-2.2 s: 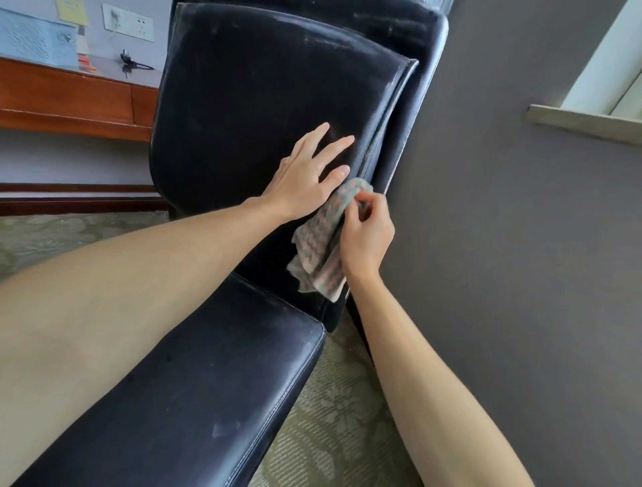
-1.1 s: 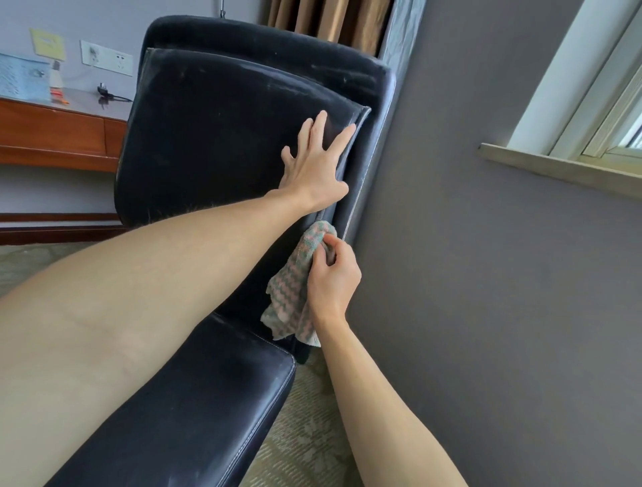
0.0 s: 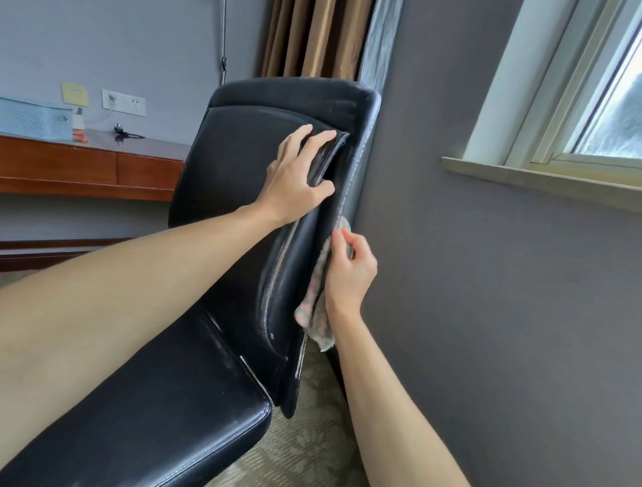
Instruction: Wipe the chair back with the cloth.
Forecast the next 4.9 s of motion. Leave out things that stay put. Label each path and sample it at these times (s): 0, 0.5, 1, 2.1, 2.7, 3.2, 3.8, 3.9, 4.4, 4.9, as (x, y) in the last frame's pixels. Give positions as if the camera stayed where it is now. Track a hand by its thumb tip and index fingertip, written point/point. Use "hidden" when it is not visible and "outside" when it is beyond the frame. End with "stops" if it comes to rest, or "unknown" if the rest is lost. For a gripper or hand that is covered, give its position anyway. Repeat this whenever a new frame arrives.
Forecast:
grey and pink patterned cloth: (319, 289) (343, 223) (335, 247) (329, 261) (318, 294) (311, 314) (302, 290) (299, 297) (301, 285) (300, 321)
black leather office chair: (226, 291) (229, 293) (233, 291) (227, 284) (229, 287) (231, 288) (234, 314) (233, 314) (226, 303) (228, 304)
left hand: (326, 184)/(332, 135) (325, 186)/(345, 137) (328, 188)/(348, 140) (326, 187)/(347, 139) (326, 188)/(348, 143) (325, 186)/(347, 138) (309, 239)/(309, 176) (305, 236)/(309, 177) (290, 235)/(307, 182) (292, 236)/(308, 183)
right hand: (339, 233)/(332, 239) (369, 154)/(371, 139) (352, 192)/(354, 204) (346, 207)/(348, 221) (333, 243)/(337, 256) (329, 260)/(331, 260) (329, 248)/(329, 252) (327, 258)/(328, 267) (325, 245)/(326, 255) (318, 281)/(319, 294)

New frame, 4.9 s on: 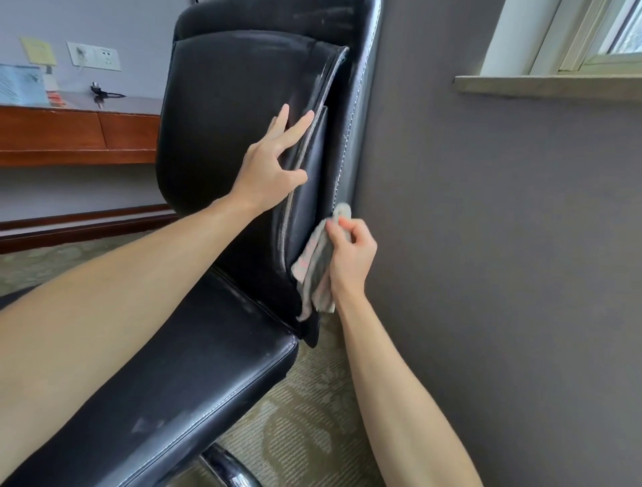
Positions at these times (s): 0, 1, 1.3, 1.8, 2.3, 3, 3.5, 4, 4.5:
grey and pink patterned cloth: (316, 265) (307, 306) (317, 279) (320, 292) (321, 294) (314, 301) (312, 336) (307, 355) (301, 334)
black leather office chair: (241, 253) (238, 265) (240, 264) (240, 265) (240, 271) (244, 271) stops
left hand: (299, 176)/(311, 113) (298, 181)/(313, 116) (297, 178)/(312, 113) (299, 178)/(313, 113) (317, 206)/(308, 118) (310, 199)/(306, 116) stops
right hand: (331, 223)/(333, 236) (328, 260)/(332, 275) (332, 235)/(334, 242) (327, 246)/(332, 254) (335, 240)/(335, 243) (329, 255)/(334, 263) (322, 296)/(328, 303) (319, 318)/(325, 327) (319, 295)/(324, 304)

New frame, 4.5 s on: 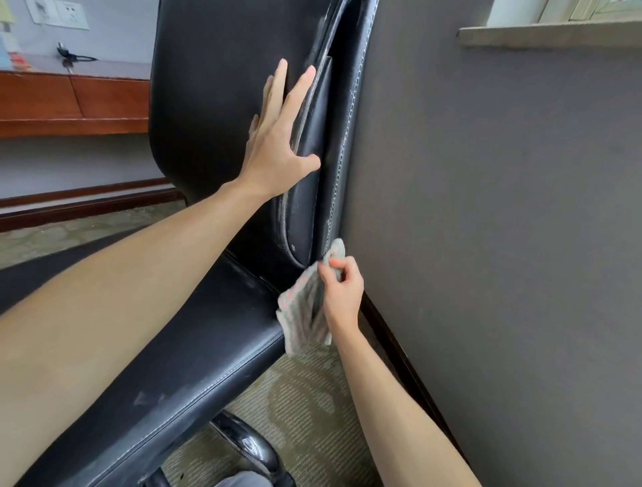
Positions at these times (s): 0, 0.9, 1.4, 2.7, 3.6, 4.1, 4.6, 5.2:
grey and pink patterned cloth: (306, 301) (304, 295) (303, 297) (309, 334) (309, 287) (310, 320) (312, 320) (309, 206)
black leather office chair: (249, 236) (243, 246) (225, 249) (231, 260) (237, 260) (237, 260) (242, 258) (230, 213)
left hand: (314, 158)/(307, 72) (322, 188)/(327, 184) (313, 213)/(320, 194) (319, 215)/(324, 206) (312, 219)/(317, 210) (314, 218)/(318, 212) (318, 223)/(325, 220) (280, 92)/(286, 27)
right hand: (322, 263)/(328, 271) (322, 260)/(325, 267) (321, 267)/(321, 270) (321, 308)/(326, 311) (324, 254)/(328, 261) (324, 283)/(331, 288) (322, 283)/(326, 288) (323, 149)/(321, 146)

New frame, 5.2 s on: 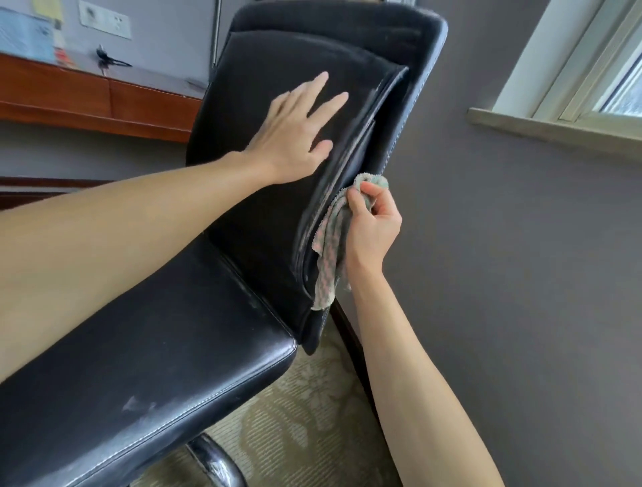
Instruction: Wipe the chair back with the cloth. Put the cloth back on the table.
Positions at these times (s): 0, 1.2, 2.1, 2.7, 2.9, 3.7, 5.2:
grey and pink patterned cloth: (334, 239) (287, 300) (296, 318) (318, 223) (331, 155) outside outside
black leather office chair: (246, 231) (251, 257) stops
left hand: (326, 140)/(341, 92) (331, 182)/(354, 118) (332, 182)/(354, 120) (314, 162)/(322, 141) (310, 103)/(317, 93) outside outside
right hand: (354, 192)/(353, 190) (307, 264)/(303, 268) (314, 284)/(312, 287) (346, 178)/(345, 178) (359, 113)/(358, 109) outside outside

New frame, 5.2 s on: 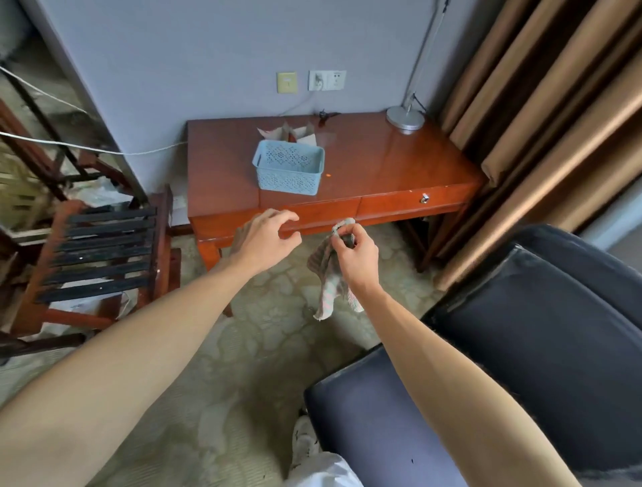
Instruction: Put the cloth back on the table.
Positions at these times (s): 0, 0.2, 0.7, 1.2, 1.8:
grey and pink patterned cloth: (330, 271) (305, 246) (243, 201) (213, 176) (212, 186)
left hand: (299, 233)/(299, 220) (278, 209)/(277, 198) (211, 173)/(211, 165) (190, 161)/(192, 157) (194, 159)/(197, 156)
right hand: (334, 237)/(336, 238) (310, 214)/(311, 215) (247, 181)/(247, 179) (224, 168)/(223, 160) (220, 177)/(217, 171)

